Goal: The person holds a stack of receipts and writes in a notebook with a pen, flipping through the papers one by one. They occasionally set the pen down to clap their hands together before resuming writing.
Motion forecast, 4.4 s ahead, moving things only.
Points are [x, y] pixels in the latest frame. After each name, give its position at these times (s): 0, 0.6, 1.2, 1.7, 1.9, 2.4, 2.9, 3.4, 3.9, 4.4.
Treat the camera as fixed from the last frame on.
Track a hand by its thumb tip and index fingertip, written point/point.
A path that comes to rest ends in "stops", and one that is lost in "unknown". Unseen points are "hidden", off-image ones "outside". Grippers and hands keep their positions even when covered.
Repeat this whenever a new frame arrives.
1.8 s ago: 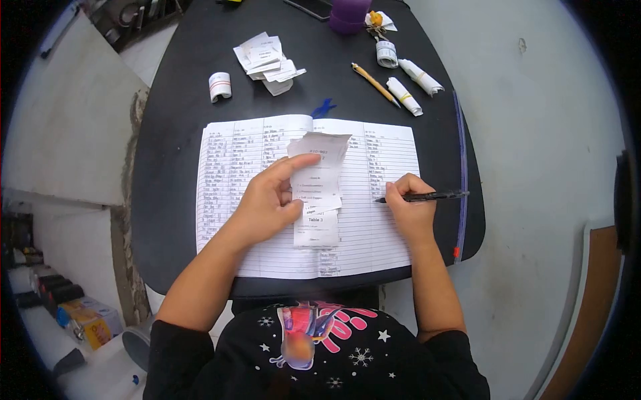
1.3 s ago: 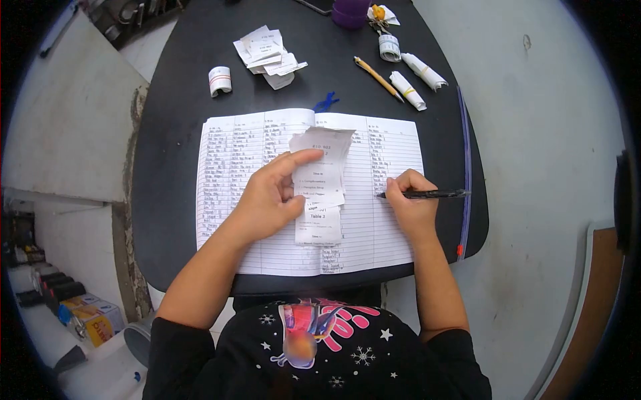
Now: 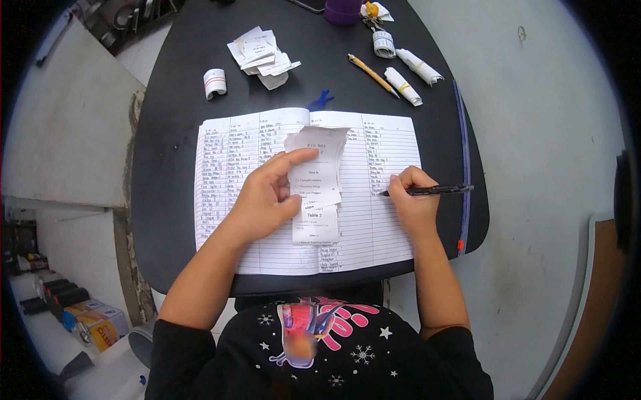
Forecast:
black pen: [427, 190] [426, 189] [427, 189] [431, 190] [430, 191] [430, 192] [432, 190] [443, 185] stops
right hand: [391, 178]/[402, 194] [391, 179]/[402, 193] [393, 178]/[404, 194] [396, 179]/[408, 194] [397, 179]/[408, 194] [398, 179]/[409, 194] [401, 178]/[411, 193] [415, 164]/[421, 186] [416, 163]/[421, 187] [437, 161]/[421, 185]

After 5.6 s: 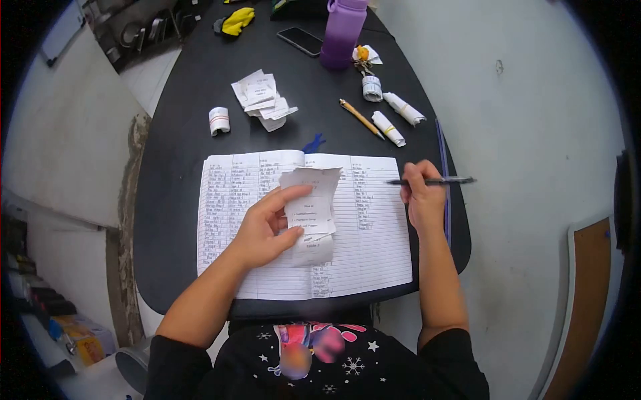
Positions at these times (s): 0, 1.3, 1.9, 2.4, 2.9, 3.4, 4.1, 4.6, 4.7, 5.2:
black pen: [432, 181] [408, 162] [407, 163] [414, 189] [350, 241] [364, 226] [384, 130] [293, 96] [322, 101] [348, 212]
stack of receipts: [311, 215] [312, 219] [311, 218] [308, 212] [310, 214] [309, 220] [304, 220] [303, 217] [302, 216] [293, 189]
single white receipt: hidden hidden hidden hidden hidden [313, 198] [326, 104] [259, 90] stops
left hand: [301, 235]/[308, 190] [299, 233]/[310, 192] [298, 231]/[310, 192] [298, 230]/[304, 185] [300, 239]/[305, 184] [303, 234]/[304, 181] [294, 215]/[296, 176] [292, 213]/[301, 198] [291, 213]/[299, 195] [281, 210]/[286, 162]
right hand: [407, 163]/[411, 181] [382, 156]/[390, 168] [382, 156]/[390, 167] [379, 169]/[379, 156] [326, 239]/[321, 214] [329, 213]/[333, 203] [337, 101]/[345, 105] [273, 90]/[277, 86] [287, 85]/[288, 84] [311, 206]/[309, 183]

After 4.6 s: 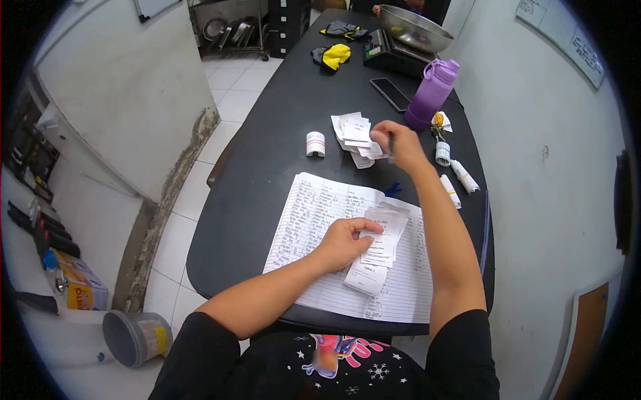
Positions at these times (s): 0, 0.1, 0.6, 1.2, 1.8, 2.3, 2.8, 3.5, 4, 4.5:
black pen: [391, 146] [417, 158] [428, 248] [412, 254] [407, 262] [475, 227] [464, 223] [462, 223] [477, 240] [462, 271]
stack of receipts: [378, 247] [378, 246] [392, 221] [379, 220] [378, 224] [375, 222] [377, 228] stops
left hand: [369, 242]/[380, 231] [369, 241]/[379, 229] [375, 235]/[390, 199] [363, 238]/[380, 200] [364, 234]/[379, 202] [360, 232]/[378, 204] [362, 236]/[381, 207] stops
right hand: [377, 135]/[380, 133] [394, 137]/[394, 136] [401, 238]/[409, 219] [394, 242]/[396, 233] [391, 249]/[391, 242] [470, 204]/[453, 203] [443, 211]/[450, 223] [442, 214]/[447, 225] [457, 226]/[461, 241] [441, 258]/[445, 270]

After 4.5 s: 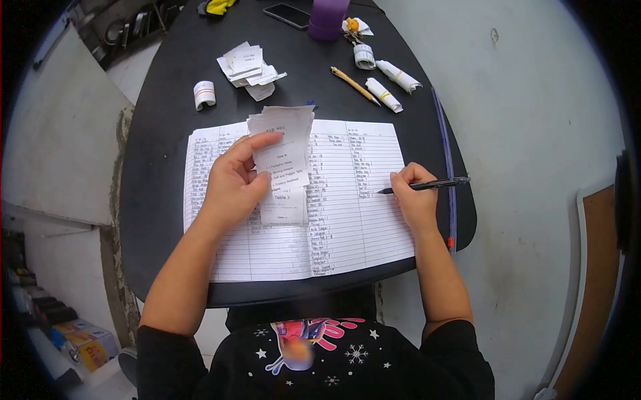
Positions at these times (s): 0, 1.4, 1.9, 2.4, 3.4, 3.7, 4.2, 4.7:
black pen: [425, 185] [416, 190] [409, 192] [409, 191] [412, 191] stops
right hand: [391, 175]/[401, 189] [381, 182]/[392, 195] [375, 183]/[386, 196] [375, 183]/[386, 196] [378, 183]/[390, 196] stops

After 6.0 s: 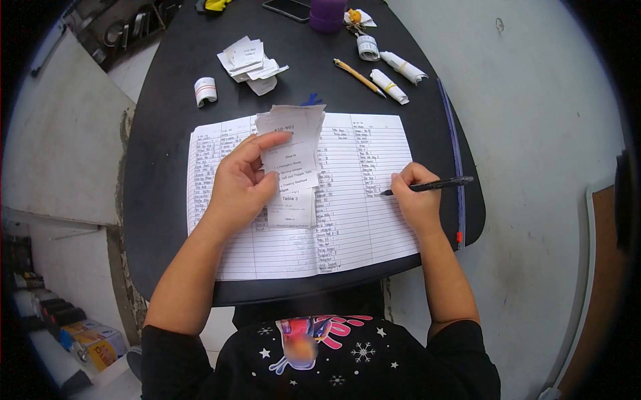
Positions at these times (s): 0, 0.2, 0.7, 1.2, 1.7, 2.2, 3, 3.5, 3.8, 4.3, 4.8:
black pen: [427, 186] [427, 186] [428, 186] [429, 187] [431, 186] [435, 183] [322, 181] [327, 175] [330, 176] [370, 144] [370, 81]
stack of receipts: [291, 166] [291, 166] [291, 166] [291, 166] [292, 165] [290, 163] [266, 151] [274, 149] [275, 163] [281, 164] [270, 156]
single white receipt: hidden hidden hidden hidden hidden hidden [262, 138] [268, 128] [276, 128] [304, 122] [291, 37]
left hand: [272, 177]/[289, 139] [273, 178]/[289, 139] [273, 178]/[289, 139] [272, 178]/[289, 140] [273, 178]/[288, 137] [272, 178]/[285, 135] [250, 160]/[263, 122] [265, 178]/[269, 119] [267, 179]/[261, 109] [269, 171]/[252, 108] [257, 164]/[235, 110]
right hand: [393, 177]/[405, 190] [394, 178]/[405, 191] [396, 178]/[407, 191] [398, 177]/[409, 191] [399, 177]/[410, 190] [405, 170]/[412, 184] [295, 183]/[285, 161] [293, 174]/[291, 152] [300, 163]/[296, 145] [321, 116]/[336, 104] [323, 46]/[336, 40]

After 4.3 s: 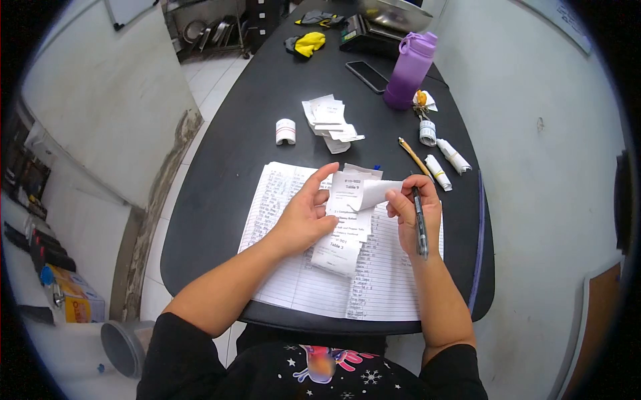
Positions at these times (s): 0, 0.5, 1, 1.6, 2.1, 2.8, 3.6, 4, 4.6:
black pen: [420, 222] [433, 174] [382, 126] [378, 242] [377, 244] [377, 243] [393, 246] [460, 241] [450, 267]
stack of receipts: [347, 220] [337, 210] [337, 214] [340, 206] [342, 202] [344, 200] [345, 200] [345, 200] [347, 204]
single white receipt: [377, 193] [388, 124] [327, 114] stops
left hand: [336, 223]/[334, 166] [324, 213]/[317, 162] [326, 215]/[320, 161] [329, 209]/[337, 183] [323, 211]/[338, 178] [330, 215]/[339, 177] [332, 220]/[341, 177] [333, 220]/[344, 180] [333, 220]/[346, 183]
right hand: [390, 192]/[402, 185] [407, 137]/[417, 134] [363, 112]/[367, 115] [353, 230]/[357, 211] [354, 230]/[361, 215] [357, 229]/[362, 217] [372, 222]/[375, 206] [444, 214]/[437, 224] [421, 253]/[427, 267]

